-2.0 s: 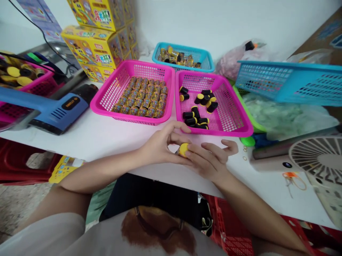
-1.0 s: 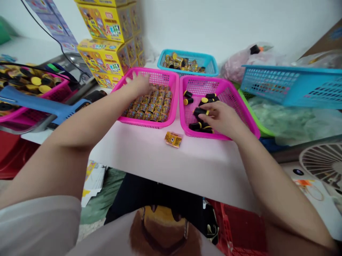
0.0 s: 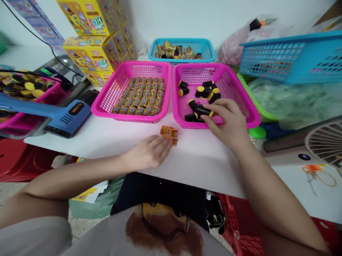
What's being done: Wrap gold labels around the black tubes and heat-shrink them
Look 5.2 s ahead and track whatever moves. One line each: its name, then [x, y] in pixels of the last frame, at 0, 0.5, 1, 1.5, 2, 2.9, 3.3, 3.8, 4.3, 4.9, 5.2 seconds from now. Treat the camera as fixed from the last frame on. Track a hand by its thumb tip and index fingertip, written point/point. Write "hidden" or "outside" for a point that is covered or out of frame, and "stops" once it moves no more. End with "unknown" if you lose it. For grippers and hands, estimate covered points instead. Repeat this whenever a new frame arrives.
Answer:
black tube with yellow cap: [205, 112] [213, 107] [204, 112] [198, 126] [194, 124] [180, 128] [174, 136] [171, 146] [170, 148] [134, 85] hidden
black tube with yellow cap: hidden hidden hidden hidden hidden hidden [187, 116] [187, 116] [187, 116] [191, 117] [200, 102]
gold label sleeve: [170, 139] [168, 143] [175, 138] [178, 129] [176, 127] [174, 131] [170, 139] [167, 148] [165, 150] [135, 82] hidden
left hand: [164, 148]/[171, 146] [164, 146]/[172, 143] [171, 136]/[172, 139] [178, 130]/[173, 140] [173, 128]/[173, 139] [182, 141]/[173, 112] [186, 151]/[174, 131] [182, 166]/[181, 138] [184, 162]/[175, 135] [139, 85]/[135, 83] [144, 77]/[142, 70]
right hand: [203, 116]/[202, 107] [209, 112]/[212, 105] [201, 119]/[205, 109] [202, 128]/[201, 116] [195, 130]/[198, 115] [174, 142]/[180, 127] [172, 147]/[171, 134] [174, 157]/[168, 156] [176, 159]/[170, 158] [190, 122]/[183, 119] [192, 107]/[198, 101]

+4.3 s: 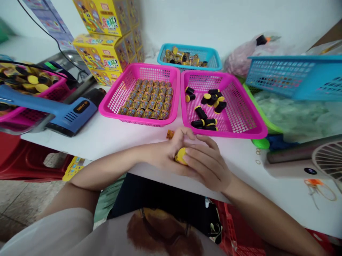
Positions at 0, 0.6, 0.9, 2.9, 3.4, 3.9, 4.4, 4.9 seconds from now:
black tube with yellow cap: [182, 156] [142, 87] hidden hidden hidden hidden hidden hidden
black tube with yellow cap: [198, 124] [198, 124] [209, 110] [201, 139] [194, 136] [190, 145] [188, 154] [192, 155]
gold label sleeve: [177, 157] [143, 85] hidden hidden hidden hidden hidden hidden
gold label sleeve: [170, 155] [170, 155] [170, 155] [185, 140] [187, 139] [187, 145] [188, 153] [188, 161]
left hand: [196, 171]/[187, 142] [147, 87]/[143, 85] [154, 81]/[152, 74] [196, 149]/[190, 108] [202, 147]/[183, 107] [204, 158]/[199, 121] [204, 172]/[208, 137] [209, 182]/[208, 141]
right hand: [187, 167]/[181, 166] [196, 129]/[189, 125] [201, 115]/[206, 108] [201, 147]/[202, 132] [188, 154]/[195, 134] [187, 156]/[188, 145] [190, 167]/[186, 159] [198, 173]/[190, 158]

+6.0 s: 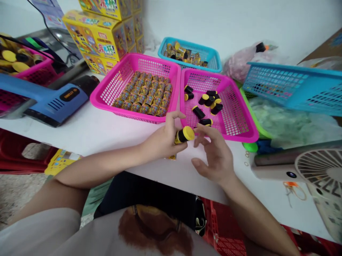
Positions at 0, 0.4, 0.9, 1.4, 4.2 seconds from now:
black tube with yellow cap: [185, 135] [186, 146] [180, 141] [181, 152] hidden
gold label sleeve: [178, 139] [181, 149] [176, 143] [177, 154] hidden
left hand: [187, 145]/[185, 122] [185, 146]/[190, 130] [184, 149]/[190, 119] [193, 166]/[203, 127] unknown
right hand: [185, 156]/[194, 126] [186, 154]/[187, 139] [175, 159]/[180, 137] [181, 166]/[175, 163] [211, 125]/[222, 120]

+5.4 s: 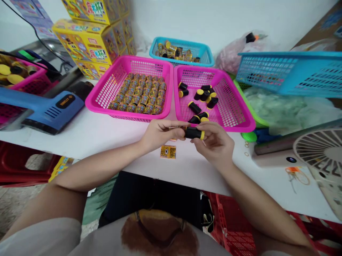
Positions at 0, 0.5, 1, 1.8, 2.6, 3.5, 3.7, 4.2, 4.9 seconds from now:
black tube with yellow cap: [194, 133] [191, 133] [190, 132] [187, 137] [150, 66] hidden hidden hidden hidden
black tube with yellow cap: hidden hidden hidden hidden [202, 115] [201, 119] [201, 120] [220, 104] [197, 128]
gold label sleeve: [180, 132] [175, 131] [179, 132] [185, 143] hidden hidden hidden hidden hidden
gold label sleeve: [168, 151] [168, 151] [168, 151] [168, 151] [168, 151] [168, 151] [167, 155] [174, 146] [182, 135]
left hand: [187, 133]/[189, 126] [189, 145]/[186, 127] [187, 141]/[191, 122] [200, 149]/[190, 129] [166, 75]/[163, 74] [173, 131]/[179, 123] [165, 185]/[169, 165] [166, 154]/[177, 153] [182, 137]/[183, 105]
right hand: [193, 140]/[197, 130] [190, 142]/[194, 128] [192, 141]/[194, 126] [181, 148]/[186, 136] [196, 116]/[197, 113] unknown

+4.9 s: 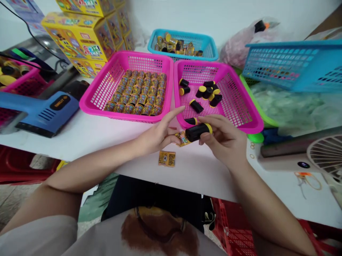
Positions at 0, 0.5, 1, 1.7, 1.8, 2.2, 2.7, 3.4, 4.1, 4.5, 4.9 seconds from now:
black tube with yellow cap: [198, 132] [196, 133] [196, 133] [185, 138] [184, 136] [182, 139] [175, 144] [171, 152] [153, 51] hidden hidden
black tube with yellow cap: [210, 121] [210, 121] [210, 121] [210, 121] [210, 121] [210, 121] [210, 121] [210, 121] [211, 120] [215, 106] [232, 98]
gold label sleeve: [182, 139] [179, 138] [181, 139] [176, 139] [175, 139] [181, 145] [172, 148] [167, 155] [152, 60] hidden hidden
left hand: [182, 140]/[184, 106] [180, 139]/[185, 109] [176, 142]/[190, 123] [186, 149]/[178, 99] [187, 149]/[177, 99] [189, 152]/[175, 101] [193, 159]/[189, 118] [187, 171]/[192, 125] [161, 64]/[156, 58] unknown
right hand: [199, 134]/[198, 120] [194, 136]/[191, 123] [200, 130]/[190, 124] [188, 144]/[182, 129] [188, 143]/[185, 128] [178, 153]/[179, 138] [172, 156]/[174, 148] [177, 165]/[166, 158] [201, 121]/[206, 117] [208, 106]/[216, 101] [224, 104]/[232, 94]

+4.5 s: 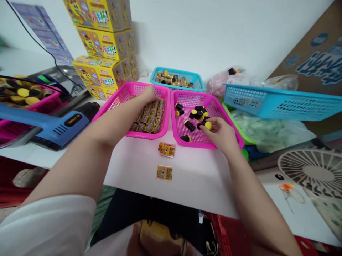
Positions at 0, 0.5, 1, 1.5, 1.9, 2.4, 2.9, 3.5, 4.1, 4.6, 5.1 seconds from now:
black tube with yellow cap: [205, 126] [215, 121] [215, 122] [214, 126] [198, 142] [193, 145] [184, 151] [178, 147] [171, 159] [150, 94] hidden
black tube with yellow cap: [185, 139] [185, 139] [185, 139] [185, 139] [185, 139] [185, 139] [185, 139] [185, 139] [185, 139] [185, 139] [198, 122]
gold label sleeve: [165, 173] [165, 173] [161, 175] [182, 145] [179, 146] [179, 148] [173, 153] [173, 150] [168, 161] hidden hidden
right hand: [199, 126]/[206, 122] [211, 126]/[216, 118] [210, 126]/[215, 119] [211, 131]/[218, 122] [200, 144]/[201, 135] [193, 149]/[193, 139] [185, 159]/[185, 146] [173, 162]/[182, 145] [168, 173]/[168, 164] [185, 135]/[183, 130] [194, 126]/[197, 119]

